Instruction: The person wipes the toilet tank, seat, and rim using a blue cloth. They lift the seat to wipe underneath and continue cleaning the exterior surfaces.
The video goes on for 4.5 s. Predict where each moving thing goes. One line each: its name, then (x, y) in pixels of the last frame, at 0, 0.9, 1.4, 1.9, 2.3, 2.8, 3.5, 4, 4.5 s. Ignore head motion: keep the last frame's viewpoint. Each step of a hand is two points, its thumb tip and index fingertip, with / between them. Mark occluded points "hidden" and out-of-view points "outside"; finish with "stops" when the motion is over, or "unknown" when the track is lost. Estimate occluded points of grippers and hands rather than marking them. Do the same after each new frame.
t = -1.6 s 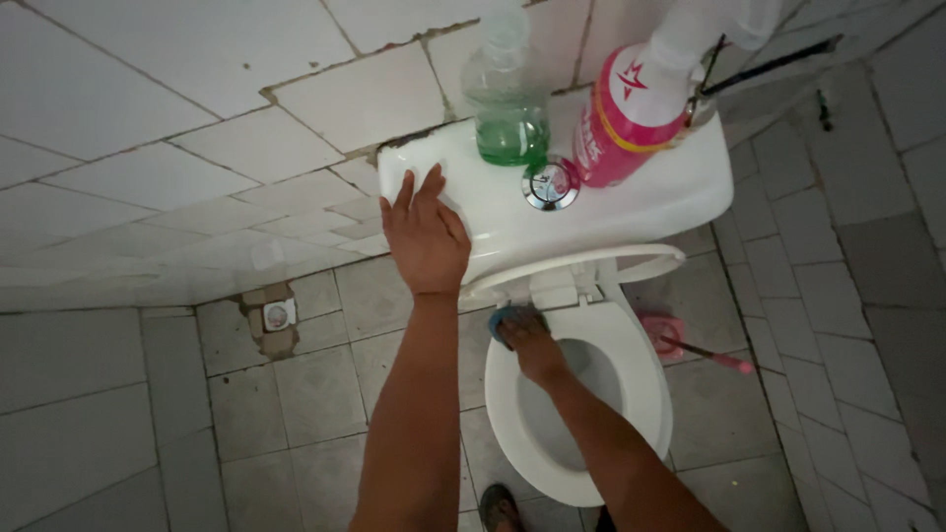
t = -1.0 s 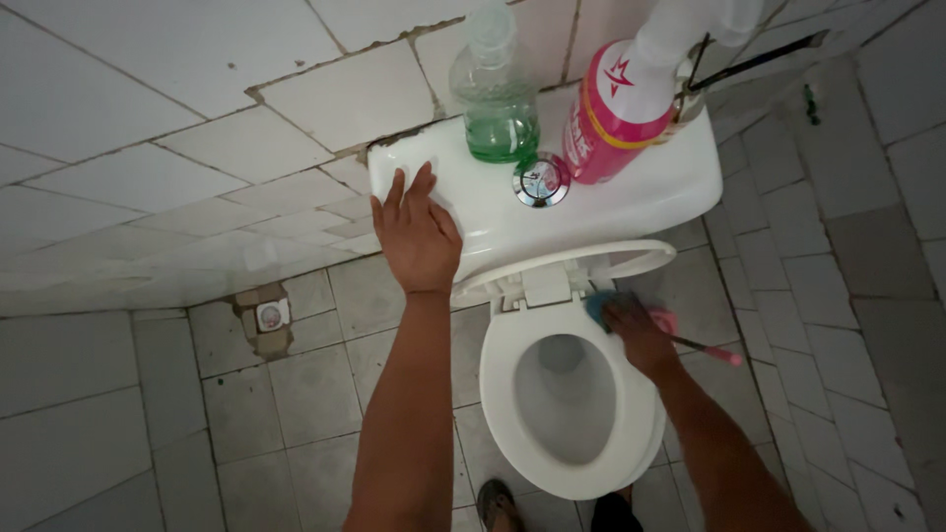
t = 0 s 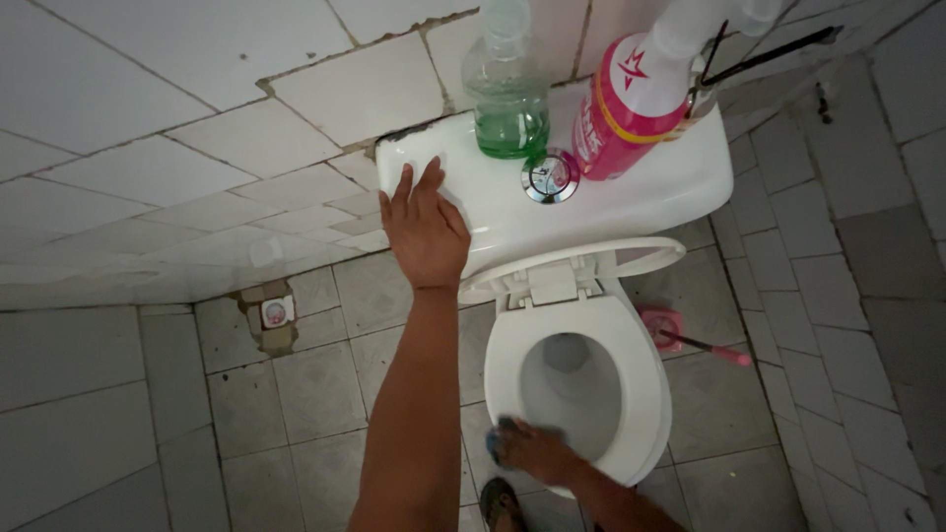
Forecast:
blue cloth: (501, 439) (629, 349) (598, 480) (486, 400) (548, 298) (642, 401) (498, 441) (543, 305) (644, 408)
right hand: (514, 461)/(495, 460) (641, 370)/(633, 344) (601, 492)/(590, 474) (502, 425)/(479, 415) (561, 322)/(546, 303) (651, 417)/(638, 385) (513, 459)/(491, 455) (556, 331)/(536, 311) (653, 411)/(651, 392)

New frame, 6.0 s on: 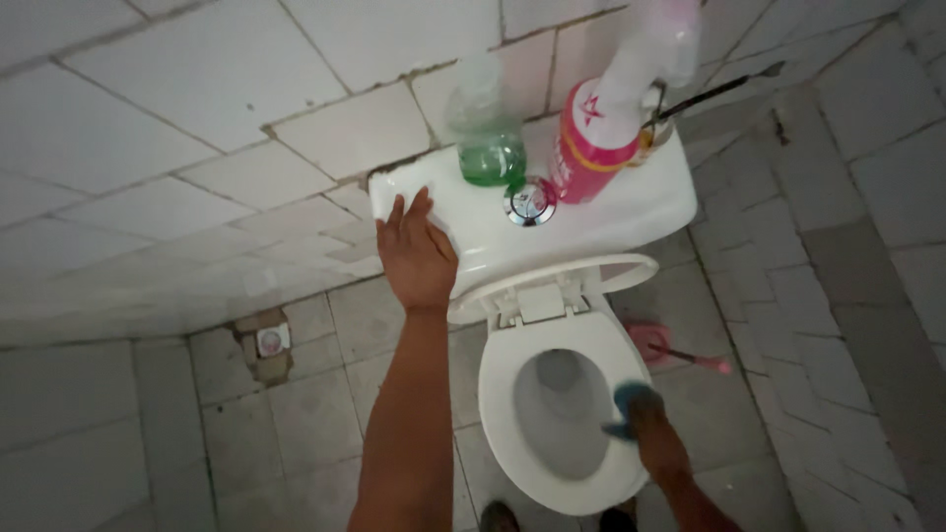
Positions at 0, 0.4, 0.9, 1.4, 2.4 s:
blue cloth: (628, 406) (601, 496) (640, 514) (634, 517) (699, 448)
white toilet lid: (551, 285) (551, 285) (551, 285) (568, 294) (578, 412)
left hand: (426, 221)/(425, 191) (448, 232)/(434, 201) (548, 338)/(533, 285) (563, 325)/(578, 264) outside/(605, 506)
right hand: (634, 420)/(628, 391) (593, 485)/(586, 459) (607, 505)/(601, 486) (616, 521)/(615, 500) (711, 463)/(712, 441)

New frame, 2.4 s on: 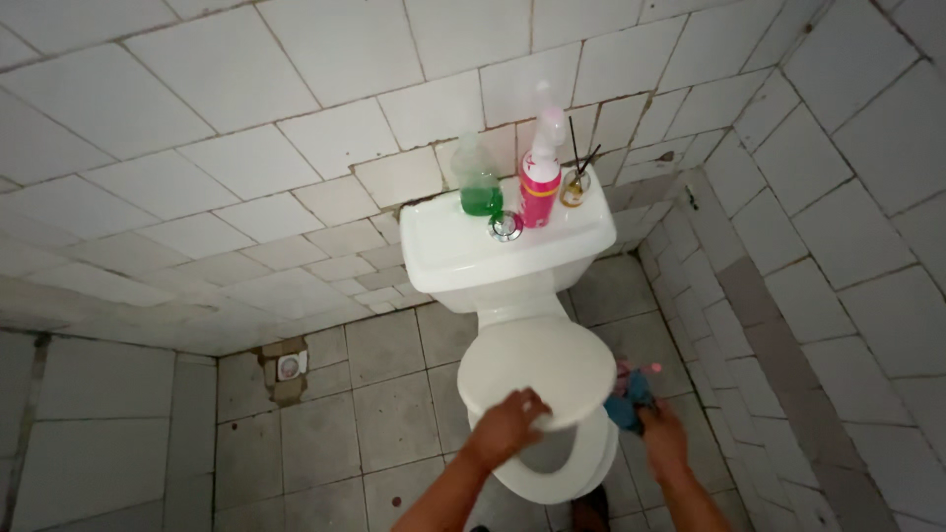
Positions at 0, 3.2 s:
white toilet lid: (537, 369) (540, 342)
left hand: (540, 439)/(548, 414) (531, 246)/(502, 223)

